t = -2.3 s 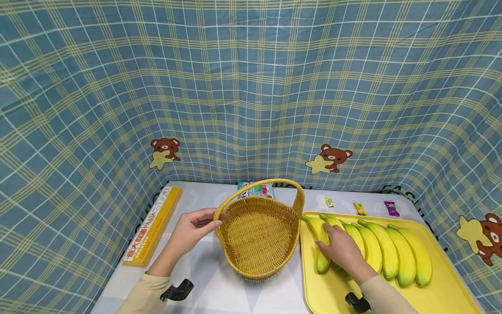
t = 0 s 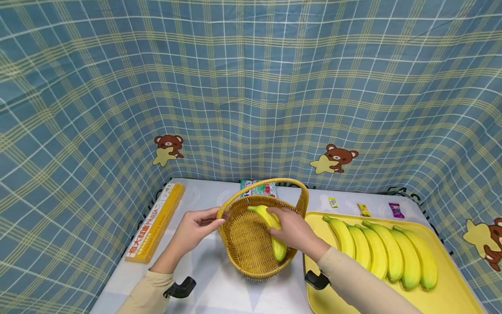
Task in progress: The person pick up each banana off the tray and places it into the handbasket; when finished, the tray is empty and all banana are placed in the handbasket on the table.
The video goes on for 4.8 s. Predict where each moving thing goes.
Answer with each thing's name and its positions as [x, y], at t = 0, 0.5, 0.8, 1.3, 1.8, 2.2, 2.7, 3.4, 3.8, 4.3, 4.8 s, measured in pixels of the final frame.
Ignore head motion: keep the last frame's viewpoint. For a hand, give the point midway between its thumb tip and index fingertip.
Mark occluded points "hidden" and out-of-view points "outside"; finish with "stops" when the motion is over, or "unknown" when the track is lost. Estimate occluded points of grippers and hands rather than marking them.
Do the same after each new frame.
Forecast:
yellow banana: [274, 228] [252, 236] [253, 242] stops
yellow banana: [345, 239] [345, 239] [345, 239] [345, 239] [345, 239] [345, 239] [347, 241] [339, 245] [342, 246] [329, 243] [289, 229]
right hand: [265, 219] [245, 230] [243, 235] [244, 235] [261, 231] [296, 231] [338, 232] [331, 238] [332, 236] [317, 233] [281, 221]

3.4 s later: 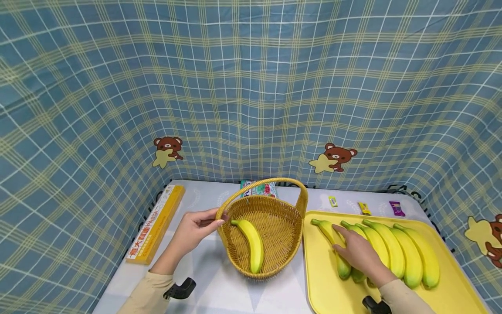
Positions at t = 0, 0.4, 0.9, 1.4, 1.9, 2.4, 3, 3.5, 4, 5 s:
yellow banana: [337, 244] [340, 245] [327, 243] [288, 229] [268, 230] [265, 235] stops
yellow banana: [358, 233] [358, 233] [358, 233] [358, 233] [358, 233] [358, 233] [358, 233] [358, 233] [358, 233] [349, 252]
right hand: [331, 237] [332, 235] [316, 233] [280, 221] [261, 222] [258, 227] [261, 226] [278, 228] [326, 233] [342, 245]

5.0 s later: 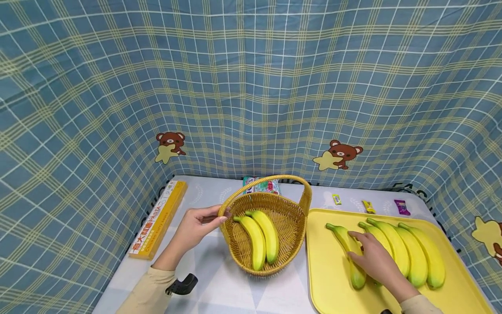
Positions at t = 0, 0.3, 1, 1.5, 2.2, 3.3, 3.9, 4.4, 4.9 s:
yellow banana: [353, 251] [353, 251] [350, 246] [322, 241] [283, 218] [280, 227] stops
yellow banana: [381, 239] [381, 239] [381, 239] [381, 239] [381, 239] [381, 239] [381, 239] [381, 239] [381, 250]
right hand: [346, 244] [345, 244] [342, 238] [312, 229] [275, 210] [274, 219] [287, 219] [336, 230] [376, 238]

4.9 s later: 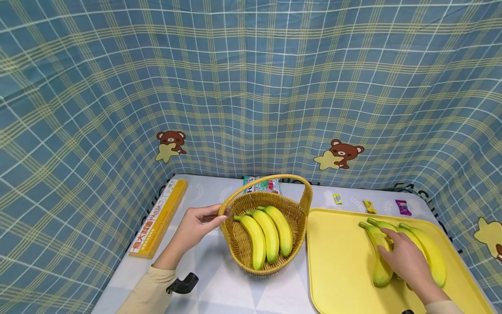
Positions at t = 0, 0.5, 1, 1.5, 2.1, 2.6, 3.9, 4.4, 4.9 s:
yellow banana: [382, 250] [364, 250] [364, 251] [353, 244] [303, 238] [263, 230] [253, 235] stops
right hand: [377, 239] [359, 244] [358, 243] [344, 236] [292, 228] [256, 223] [246, 226] [269, 230] [314, 232]

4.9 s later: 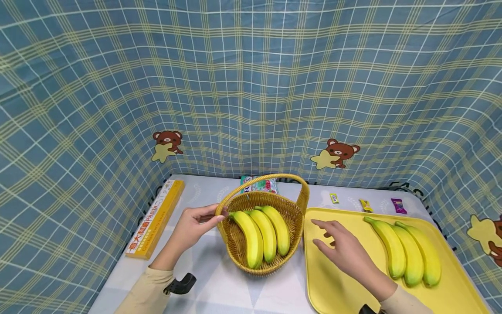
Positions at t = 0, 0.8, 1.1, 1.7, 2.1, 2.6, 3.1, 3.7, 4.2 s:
yellow banana: [395, 247] [392, 245] [388, 244] [383, 245] [376, 240] [347, 241] [312, 235] [272, 224] [265, 227]
right hand: [311, 231] [383, 236] [382, 239] [378, 240] [370, 235] [338, 233] [303, 227] [266, 219] [258, 220]

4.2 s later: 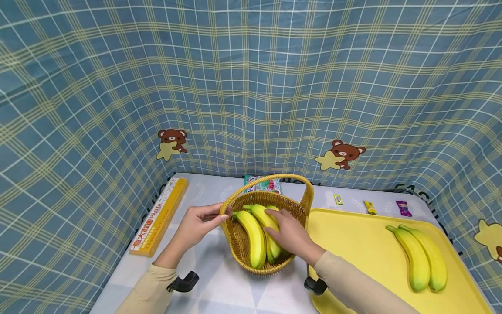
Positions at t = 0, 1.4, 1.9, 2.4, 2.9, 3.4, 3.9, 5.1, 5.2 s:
yellow banana: [418, 256] [418, 256] [418, 256] [421, 256] [416, 255] [415, 253] [401, 248] [323, 240] [313, 236]
right hand: [262, 220] [320, 224] [373, 231] [407, 241] [409, 250] [407, 248] [390, 241] [310, 227] [303, 224]

